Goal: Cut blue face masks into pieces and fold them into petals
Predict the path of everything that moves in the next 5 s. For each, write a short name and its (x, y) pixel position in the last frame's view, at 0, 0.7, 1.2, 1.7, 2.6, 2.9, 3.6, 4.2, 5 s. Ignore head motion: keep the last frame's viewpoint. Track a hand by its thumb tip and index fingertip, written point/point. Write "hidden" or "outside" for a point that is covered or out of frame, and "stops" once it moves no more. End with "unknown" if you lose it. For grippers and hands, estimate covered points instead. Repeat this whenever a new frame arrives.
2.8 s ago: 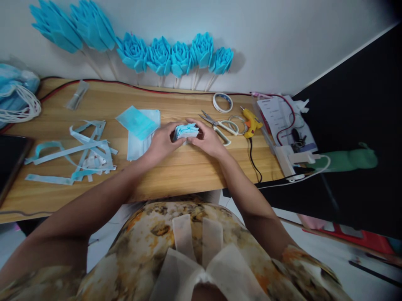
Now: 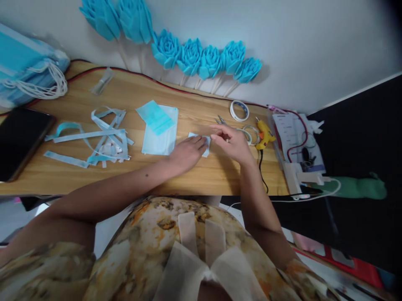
blue and white mask piece: (155, 117) (154, 115) (184, 91) (191, 118) (194, 120) (199, 123) stops
left hand: (201, 150)/(207, 145) (201, 149)/(206, 149) (195, 110)/(206, 115) (188, 110)/(194, 106) (193, 113)/(194, 116) (199, 119)/(202, 121) (198, 116)/(196, 122) stops
right hand: (210, 136)/(206, 127) (169, 124)/(168, 128) (199, 95)/(203, 99) (207, 120)/(205, 101) (205, 122)/(202, 124) (208, 117)/(207, 119) (207, 117)/(206, 119) stops

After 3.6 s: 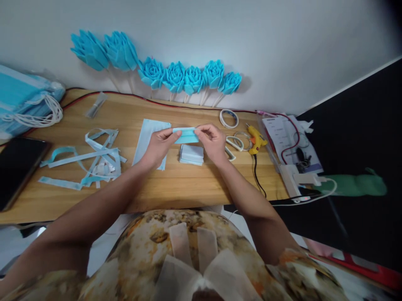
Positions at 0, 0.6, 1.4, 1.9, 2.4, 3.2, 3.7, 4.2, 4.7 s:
left hand: (185, 131)/(184, 136) (185, 132)/(186, 135) (184, 133)/(185, 138) (184, 139)/(185, 139) (183, 135)/(179, 135) (183, 134)/(175, 134) (185, 137)/(187, 139) (182, 132)/(181, 134) (184, 135)/(180, 137)
right hand: (195, 130)/(195, 132) (194, 131)/(192, 133) (195, 130)/(193, 133) (188, 138)/(186, 141) (185, 142)/(186, 123) (192, 139)/(187, 123) (193, 138)/(187, 124) (192, 137)/(187, 123) (190, 138)/(187, 123)

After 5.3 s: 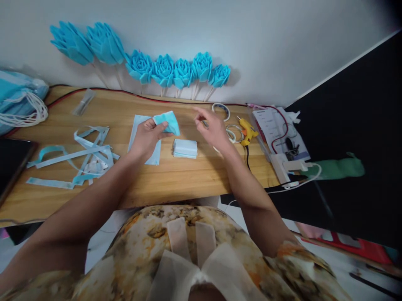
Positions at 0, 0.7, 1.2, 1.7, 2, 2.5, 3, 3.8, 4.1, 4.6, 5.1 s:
blue and white mask piece: (168, 123) (162, 118) (173, 124) (171, 125) (172, 127) (149, 112) (146, 110) (157, 116) (156, 116) stops
white-handled scissors: (228, 137) (217, 133) (198, 122) (184, 123) (186, 125) (184, 129) (179, 137) (176, 136) stops
left hand: (172, 121)/(170, 122) (166, 120)/(158, 120) (176, 128)/(175, 127) (175, 126)/(174, 125) (178, 130)/(176, 128) (151, 109)/(147, 112) (147, 105)/(145, 110) (161, 115)/(156, 119) (160, 113)/(155, 118) (160, 112)/(155, 118) (159, 111)/(156, 115)
right hand: (198, 123)/(190, 110) (221, 140)/(219, 127) (185, 130)/(192, 115) (176, 127)/(181, 115) (175, 131)/(182, 119) (192, 124)/(175, 134) (186, 134)/(170, 144) (181, 132)/(168, 142) (184, 129)/(169, 138) (186, 119)/(165, 136) (184, 123)/(166, 138)

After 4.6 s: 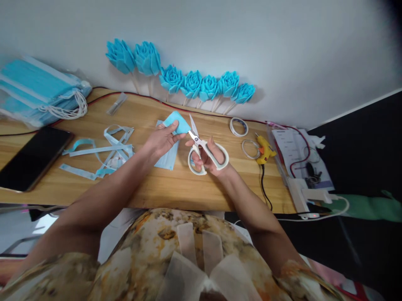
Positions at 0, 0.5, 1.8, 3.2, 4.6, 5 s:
right hand: (206, 131)/(184, 144) (204, 135)/(184, 146) (205, 136)/(179, 149) (205, 138)/(181, 148) (203, 140)/(182, 148) (203, 141)/(187, 146)

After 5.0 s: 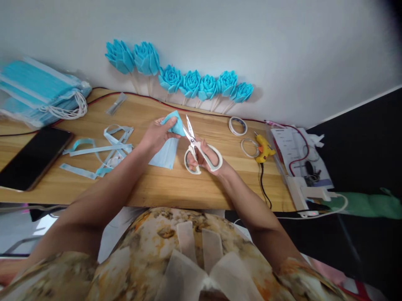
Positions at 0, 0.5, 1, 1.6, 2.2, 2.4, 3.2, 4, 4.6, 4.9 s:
blue and white mask piece: (175, 124) (180, 129) (183, 131) (182, 130) (182, 130) (180, 130) (183, 135) stops
white-handled scissors: (195, 145) (196, 145) (197, 144) (197, 144) (197, 143) (195, 145) (198, 143) (198, 143) (216, 130) (227, 140)
left hand: (180, 116)/(177, 123) (186, 124)/(183, 130) (188, 128)/(187, 132) (187, 127)/(187, 132) (185, 124)/(185, 130) (185, 123)/(184, 129) (189, 129)/(189, 135) stops
right hand: (202, 140)/(186, 145) (204, 140)/(181, 140) (205, 138)/(183, 141) (206, 139)/(185, 133) (204, 139)/(185, 132) (204, 140)/(184, 139) (207, 137)/(185, 137) (204, 140)/(187, 136) (219, 127)/(205, 121) (223, 146)/(226, 130)

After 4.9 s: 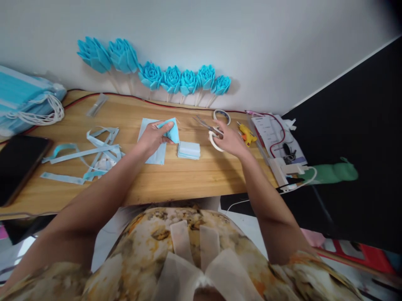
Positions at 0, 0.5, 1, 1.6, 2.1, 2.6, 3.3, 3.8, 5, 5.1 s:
blue and white mask piece: (171, 130) (174, 133) (178, 133) (183, 135) (189, 125) (190, 125) (189, 127) (187, 126) (186, 130) (185, 130)
white-handled scissors: (214, 131) (227, 139) stops
left hand: (176, 122)/(174, 128) (181, 126)/(177, 131) (183, 130)/(178, 132) (184, 134)/(177, 139) unknown
right hand: (210, 137)/(211, 122) (202, 132)/(200, 127) (185, 123)/(182, 116) (186, 126)/(186, 130) (197, 118)/(195, 122) (197, 117)/(195, 122) (196, 118)/(193, 123) (193, 119)/(194, 127) (188, 124)/(193, 130) (188, 123)/(194, 131)

